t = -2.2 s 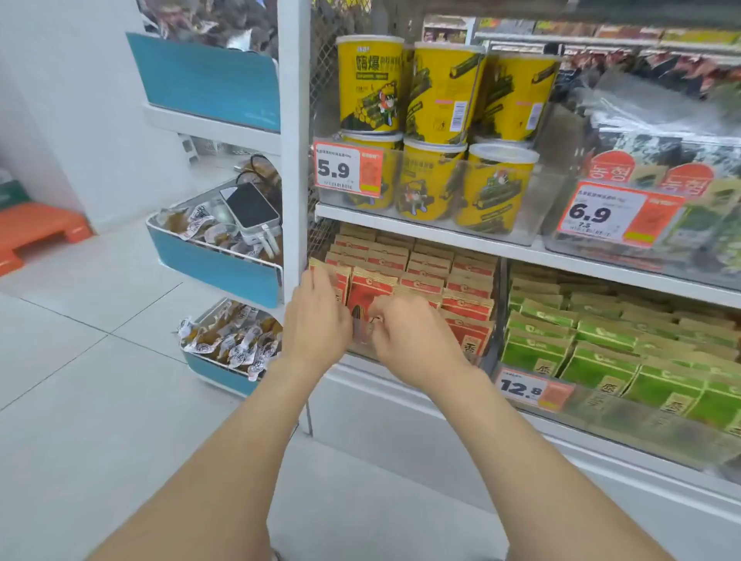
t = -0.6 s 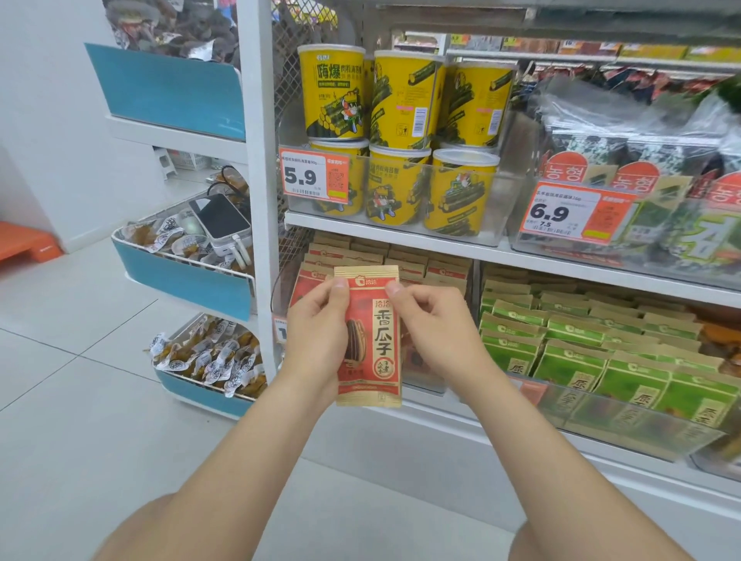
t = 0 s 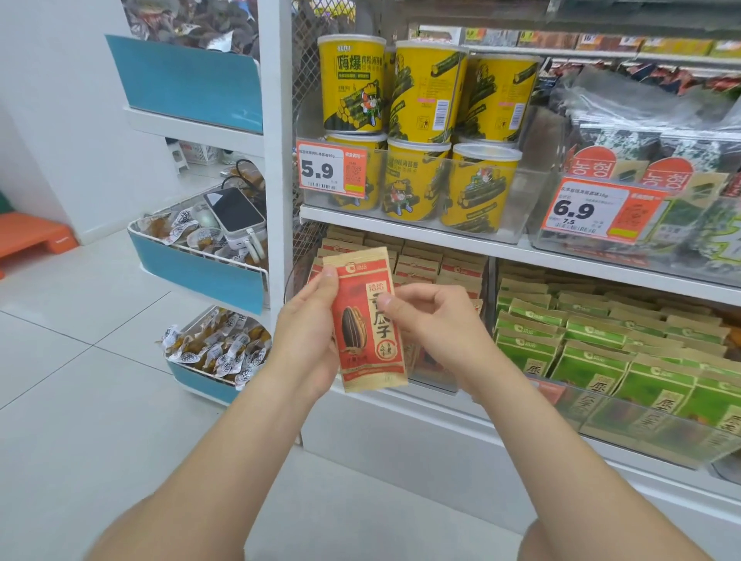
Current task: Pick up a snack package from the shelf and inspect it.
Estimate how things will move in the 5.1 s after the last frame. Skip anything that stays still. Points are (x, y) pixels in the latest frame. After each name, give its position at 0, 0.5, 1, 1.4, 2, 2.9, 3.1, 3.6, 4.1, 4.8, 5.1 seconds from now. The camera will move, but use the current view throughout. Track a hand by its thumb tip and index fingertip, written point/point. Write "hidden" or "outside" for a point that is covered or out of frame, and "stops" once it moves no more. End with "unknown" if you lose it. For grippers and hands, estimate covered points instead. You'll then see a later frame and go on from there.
red sunflower seed packet: (365, 319) (397, 284) (395, 286) (380, 269) (408, 278) (394, 345) (398, 347) (392, 338) (427, 350) (388, 323) (385, 285)
left hand: (334, 272)/(359, 272) (385, 349)/(376, 298) (387, 340)/(370, 290) (371, 309)/(384, 286) (395, 314)/(407, 305) (396, 283)/(403, 275) (395, 287)/(405, 276) (400, 305)/(400, 290) (405, 302)/(410, 302) (359, 283)/(369, 288) (385, 294)/(379, 272)
right hand: (384, 296)/(380, 301) (421, 269)/(416, 289) (423, 267)/(408, 294) (386, 290)/(385, 267) (423, 296)/(414, 294) (411, 299)/(409, 307) (417, 303)/(409, 305) (414, 300)/(410, 314) (420, 275)/(416, 301) (381, 316)/(385, 291) (395, 291)/(407, 305)

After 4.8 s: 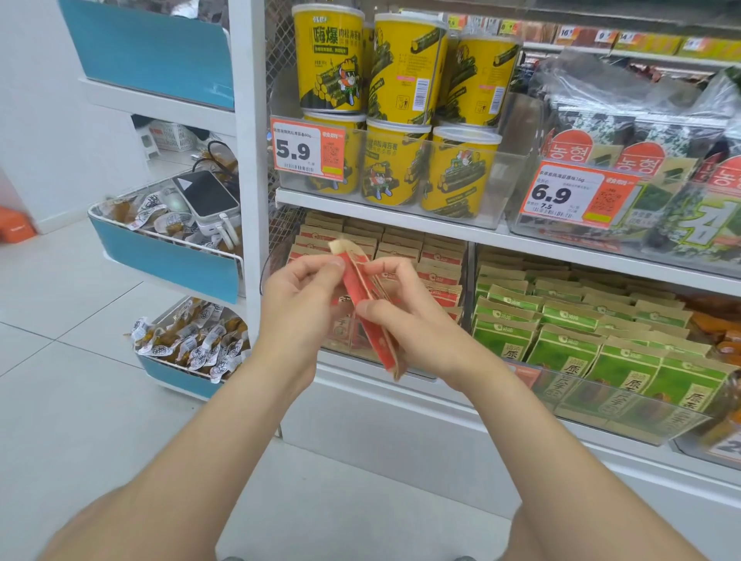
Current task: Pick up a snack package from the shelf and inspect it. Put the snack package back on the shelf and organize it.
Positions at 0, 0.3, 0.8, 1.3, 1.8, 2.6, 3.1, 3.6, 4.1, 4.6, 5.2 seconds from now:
red sunflower seed packet: (367, 308) (363, 269) (380, 271) (376, 296) (362, 313) (315, 289) (321, 292) (324, 351) stops
clear plastic bin of red packets: (370, 291) (370, 291) (370, 291) (370, 291) (370, 291) (370, 291) (370, 291) (371, 291) (366, 313) (362, 323) (359, 322)
red sunflower seed packet: (295, 276) (295, 276) (295, 276) (295, 276) (295, 276) (295, 276) (295, 276) (295, 276) (275, 313) (271, 342) (267, 354)
left hand: (337, 267)/(348, 272) (364, 277)/(358, 256) (374, 308)/(378, 263) (364, 280)/(371, 284) (349, 290)/(362, 286) (309, 317)/(319, 319) (293, 317)/(317, 303) (306, 301)/(320, 302) (304, 344)/(309, 344) (296, 301)/(273, 324) (267, 331)/(236, 349)
right hand: (359, 301)/(364, 275) (374, 274)/(386, 289) (385, 269)/(385, 296) (353, 317)/(389, 264) (391, 269)/(386, 277) (304, 262)/(300, 256) (347, 285)/(334, 268) (384, 332)/(378, 328) (372, 360)/(370, 357) (327, 356)/(352, 359) (296, 291)/(283, 286)

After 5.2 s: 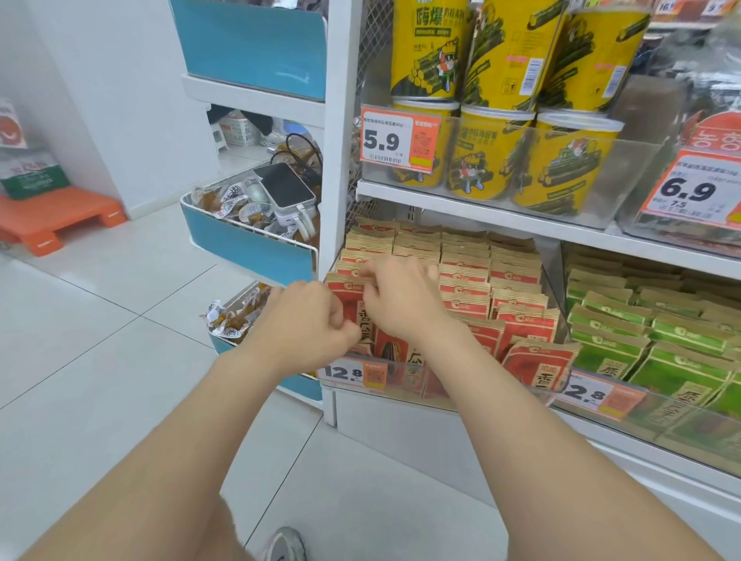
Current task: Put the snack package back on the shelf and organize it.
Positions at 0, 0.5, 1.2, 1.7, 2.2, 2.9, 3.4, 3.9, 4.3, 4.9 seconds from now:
red sunflower seed packet: (357, 303) (387, 230) (494, 317) (490, 351) (441, 298) (463, 301) (447, 294) (440, 292) (425, 283) (465, 273)
red sunflower seed packet: (351, 348) (347, 348) (381, 371) (381, 371) (381, 371) hidden hidden hidden hidden hidden
left hand: (347, 324)/(319, 341) (324, 299)/(345, 319) (506, 250)/(497, 248) (497, 275)/(499, 292) (416, 229)/(448, 264) (452, 265)/(467, 279) (409, 275)/(456, 324) (398, 271)/(435, 290) (389, 256)/(416, 290) (430, 275)/(459, 262)
right hand: (375, 286)/(360, 280) (418, 218)/(416, 199) (520, 254)/(511, 249) (505, 290)/(496, 287) (455, 335)/(446, 279) (513, 299)/(501, 340) (469, 303)/(460, 357) (487, 293)/(491, 349) (477, 312)/(482, 312) (510, 296)/(513, 300)

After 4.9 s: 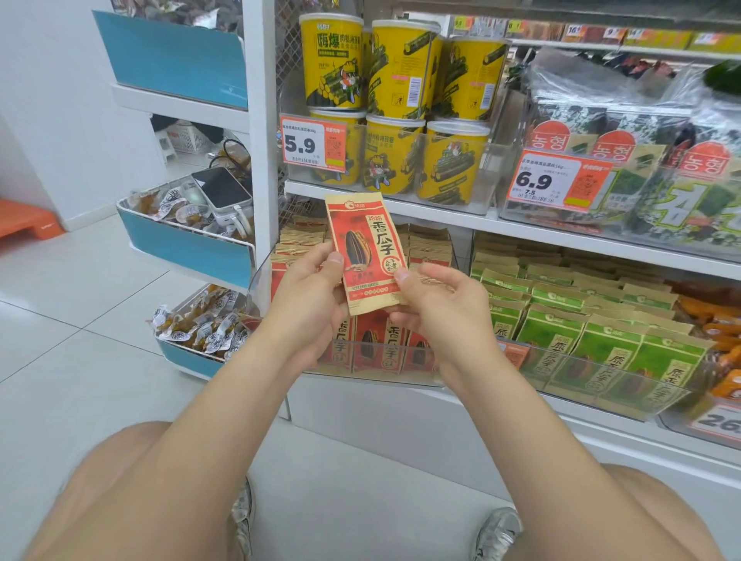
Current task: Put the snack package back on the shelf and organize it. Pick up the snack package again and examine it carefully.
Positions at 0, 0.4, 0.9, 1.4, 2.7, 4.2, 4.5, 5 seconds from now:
red sunflower seed packet: (366, 252) (375, 255) (367, 245) (375, 236) (378, 310) (381, 322) (376, 315) (378, 285)
left hand: (337, 255)/(362, 244) (346, 261)/(371, 247) (362, 254)/(364, 237) (378, 290)/(378, 233) (376, 264)/(380, 268) (369, 271)/(371, 272) (363, 266)/(366, 266) (376, 271)/(364, 251)
right hand: (401, 269)/(408, 273) (408, 273)/(402, 275) (367, 277)/(387, 258) (380, 275)/(380, 287) (388, 268)/(384, 276) (394, 267)/(401, 305) (384, 271)/(386, 298) (387, 277)/(376, 291)

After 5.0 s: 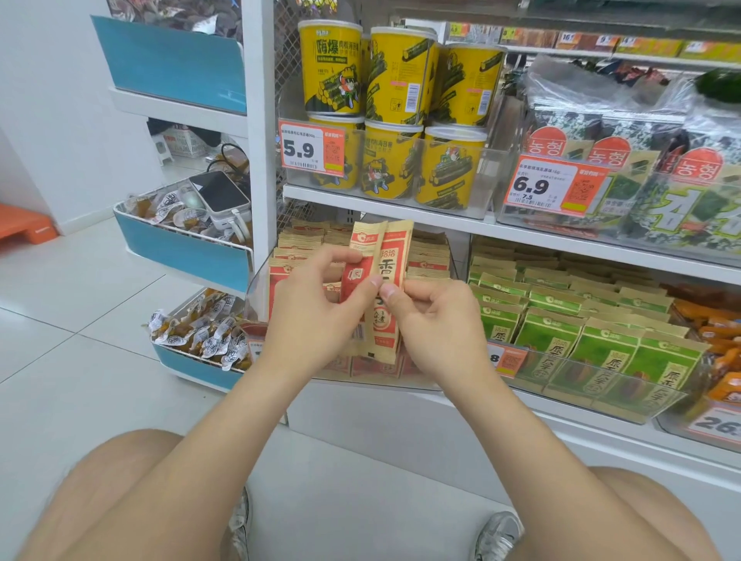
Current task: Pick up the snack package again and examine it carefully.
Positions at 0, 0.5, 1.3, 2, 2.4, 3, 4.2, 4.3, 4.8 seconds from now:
red sunflower seed packet: (377, 289) (364, 264) (376, 251) (379, 253) (361, 276) (385, 302) (386, 286) (388, 282) (364, 252)
left hand: (375, 275)/(363, 256) (365, 281)/(346, 251) (384, 293)/(358, 237) (371, 292)/(373, 293) (385, 273)/(355, 258) (366, 283)/(394, 287) (389, 340)/(386, 286) (388, 313)/(387, 288) (320, 273)/(310, 266)
right hand: (386, 282)/(375, 295) (372, 290)/(371, 257) (391, 283)/(396, 270) (400, 279)/(404, 269) (354, 319)/(358, 296) (424, 262)/(418, 274) (412, 278)/(406, 288) (413, 274)/(407, 284) (372, 270)/(416, 237)

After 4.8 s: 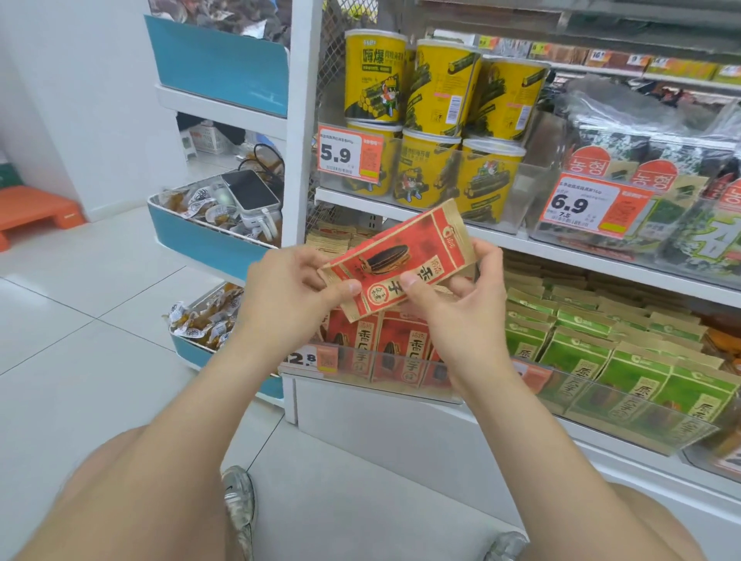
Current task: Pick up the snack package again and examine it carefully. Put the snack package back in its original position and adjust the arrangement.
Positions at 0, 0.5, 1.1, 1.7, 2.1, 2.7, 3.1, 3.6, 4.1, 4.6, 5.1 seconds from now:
red sunflower seed packet: (398, 260) (311, 275) (312, 287) (309, 292) hidden hidden hidden hidden hidden hidden hidden
red sunflower seed packet: hidden hidden hidden (313, 264) (311, 270) (373, 259) (391, 304) (403, 311) (388, 307) (386, 255) (409, 238)
left hand: (353, 279)/(344, 271) (272, 320)/(294, 321) (289, 311)/(314, 295) (300, 322)/(305, 324) (310, 306)/(298, 326) (335, 215)/(333, 200) (380, 244)/(380, 246) (398, 256)/(402, 274) (386, 249)/(396, 259) (377, 238)/(381, 228) (405, 269)/(405, 233)
right hand: (406, 278)/(451, 249) (317, 283)/(320, 238) (363, 309)/(330, 277) (320, 269)/(318, 253) (327, 244)/(321, 239) (403, 217)/(402, 199) (418, 242)/(402, 244) (419, 255)/(416, 252) (412, 259)/(401, 244) (387, 263)/(393, 252) (412, 239)/(410, 275)

